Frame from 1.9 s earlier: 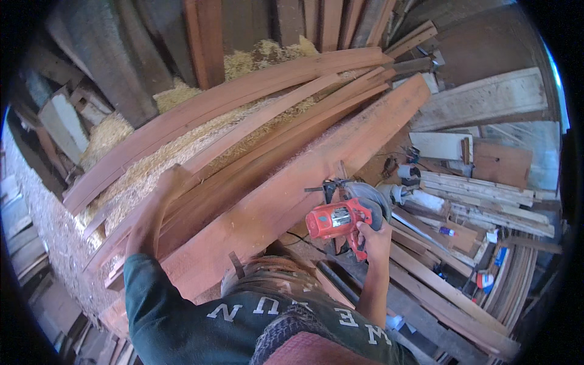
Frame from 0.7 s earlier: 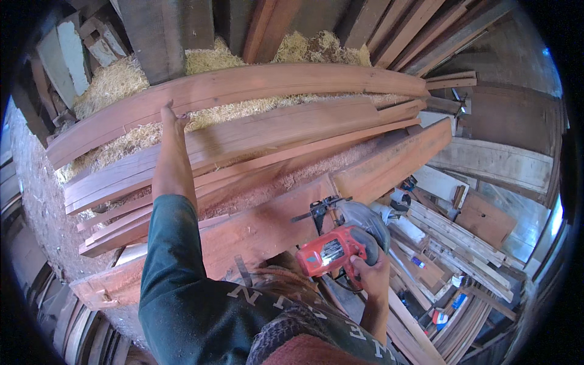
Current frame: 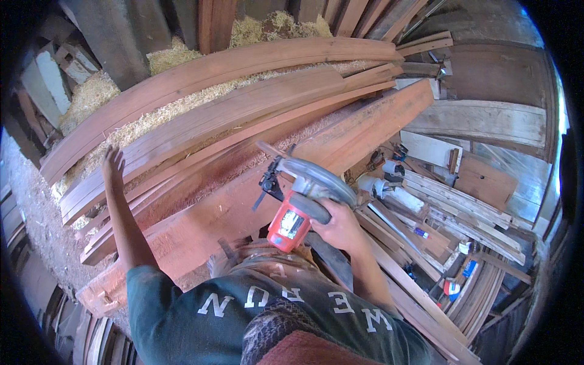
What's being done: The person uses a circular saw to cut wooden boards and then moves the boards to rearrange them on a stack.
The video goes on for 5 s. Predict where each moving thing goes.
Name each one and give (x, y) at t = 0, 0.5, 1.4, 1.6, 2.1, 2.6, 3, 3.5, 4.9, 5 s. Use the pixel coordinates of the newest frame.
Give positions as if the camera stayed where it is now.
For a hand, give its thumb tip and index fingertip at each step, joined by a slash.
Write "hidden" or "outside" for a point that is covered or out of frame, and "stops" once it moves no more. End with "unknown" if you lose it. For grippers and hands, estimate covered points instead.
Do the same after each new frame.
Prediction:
red circular saw: (301, 199) (351, 169) (437, 149) (447, 149) (458, 123) (442, 91) (435, 87) (437, 88) hidden hidden
left hand: (112, 150)/(111, 145) (157, 229)/(148, 225) (317, 123)/(309, 114) (358, 120)/(351, 105) (366, 132)/(359, 112) (350, 180)/(336, 182) (361, 188)/(351, 192) (364, 158)/(353, 160) (323, 211)/(314, 216) (320, 209)/(311, 215)
right hand: (314, 221)/(313, 204) (350, 186)/(341, 174) (427, 160)/(426, 151) (437, 160)/(437, 153) (447, 130)/(447, 122) (433, 95)/(430, 88) (431, 90)/(428, 83) (434, 91)/(430, 86) (315, 73)/(312, 75) (314, 72)/(311, 76)

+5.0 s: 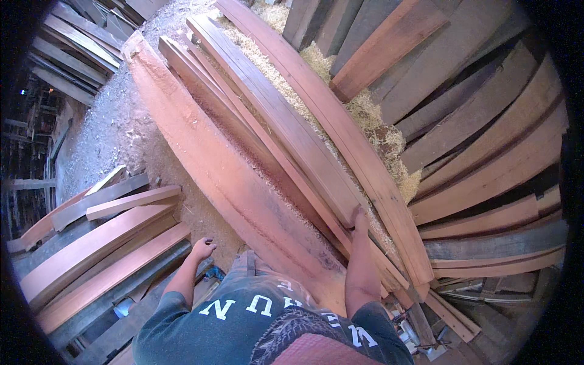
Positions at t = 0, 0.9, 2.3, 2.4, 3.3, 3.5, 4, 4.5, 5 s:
long reddish plank with a marked line: (338, 126) (341, 149) (333, 157) (332, 157) (328, 153) (333, 154) (325, 150) (323, 161) (318, 181)
left hand: (216, 245)/(211, 240) (216, 239)/(214, 232) (236, 256)/(230, 249) (238, 255)/(231, 249) (317, 130)/(319, 135) (326, 130)/(323, 135) (316, 124)/(325, 130) (315, 117)/(319, 125) (314, 132)/(311, 134)
right hand: (361, 205)/(357, 207) (395, 202)/(394, 202) (393, 231)/(402, 221) (394, 231)/(403, 222) (398, 235)/(403, 223) (399, 229)/(403, 220) (399, 219)/(403, 213) (399, 213)/(400, 218) (376, 220)/(378, 220)

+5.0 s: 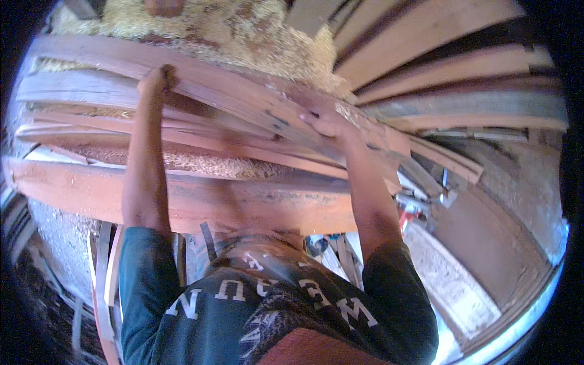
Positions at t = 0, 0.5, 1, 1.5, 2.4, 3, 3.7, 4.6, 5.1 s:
red circular saw: (406, 212) (406, 212) (400, 206) (396, 213) (393, 211) (394, 209) (403, 218) stops
long reddish plank with a marked line: (228, 93) (271, 116) (247, 110) (247, 99) (298, 119) (314, 141) (268, 171) (191, 160) (197, 194)
left hand: (172, 68)/(172, 72) (157, 63)/(156, 66) (151, 59)/(151, 64) (149, 50)/(148, 56) (321, 146)/(340, 130) (311, 153)/(330, 135) (281, 193)/(302, 180) (138, 119)/(148, 118) (159, 170)/(165, 164)
right hand: (302, 119)/(307, 112) (356, 164)/(370, 151) (417, 213)/(418, 214) (411, 225)/(411, 226) (412, 221)/(410, 219) (414, 221)/(412, 219) (379, 214)/(372, 203) (374, 232)/(372, 223) (371, 258)/(365, 259)

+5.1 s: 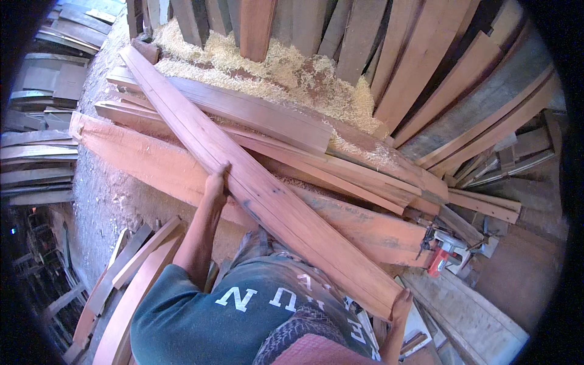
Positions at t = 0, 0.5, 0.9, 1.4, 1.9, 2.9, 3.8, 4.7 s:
long reddish plank with a marked line: (254, 187) (277, 214) (296, 223) (304, 214) (305, 220) (318, 248) (319, 233) (316, 245)
left hand: (226, 162)/(231, 163) (267, 202)/(268, 202) (287, 210)/(272, 208) (300, 197)/(278, 196) (300, 192)/(275, 187) (280, 198)/(276, 195) (306, 212)/(280, 211) (311, 241)/(282, 244)
right hand: (409, 286)/(403, 291) (409, 295)/(406, 297) (410, 277)/(405, 280) (401, 286)/(393, 292) (389, 292)/(383, 297) (393, 289)/(385, 295) (400, 284)/(394, 289) (411, 274)/(406, 279)

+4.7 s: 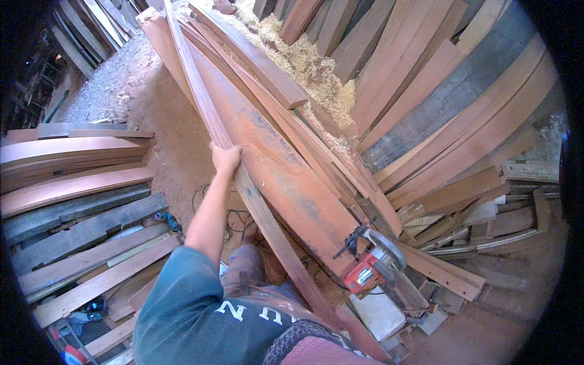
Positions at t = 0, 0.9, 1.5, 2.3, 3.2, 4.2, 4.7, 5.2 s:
red circular saw: (372, 263) (372, 263) (372, 263) (371, 263) (394, 302) (367, 326) (377, 321) (393, 317)
long reddish plank with a marked line: (239, 173) (231, 169) (256, 196) (300, 233) (287, 230) (317, 208) (304, 198) (288, 202)
left hand: (237, 148)/(213, 141) (228, 138)/(203, 138) (276, 260)/(276, 239) (285, 262)/(312, 249) (278, 252)/(292, 245) (312, 219)/(326, 209) (298, 206)/(318, 180) (320, 212)/(278, 207)
right hand: (323, 303)/(315, 307) (337, 292)/(329, 297) (337, 289)/(327, 292) (387, 286)/(395, 272) (394, 316)/(400, 308) (369, 338)/(374, 333) (379, 335)/(384, 329) (392, 335)/(403, 323)

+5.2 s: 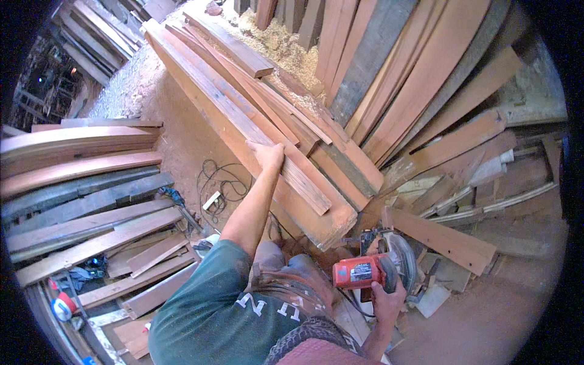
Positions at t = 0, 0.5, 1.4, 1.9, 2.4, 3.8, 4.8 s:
red circular saw: (376, 265) (374, 253) (362, 254) (345, 248) (342, 246) (334, 240) (335, 236)
long reddish plank with a marked line: (242, 123) (240, 124) (263, 144) (278, 148) stops
left hand: (282, 143)/(246, 143) (273, 145)/(240, 138) (292, 185)/(306, 169) (310, 231)/(308, 238) (307, 232)/(305, 234) (302, 227)/(300, 230) (303, 225)/(301, 229)
right hand: (373, 285)/(389, 272) (373, 277)/(383, 261) (366, 279)/(374, 264) (352, 272)/(357, 257) (347, 271)/(353, 258) (349, 267)/(350, 255) (349, 266)/(351, 255)

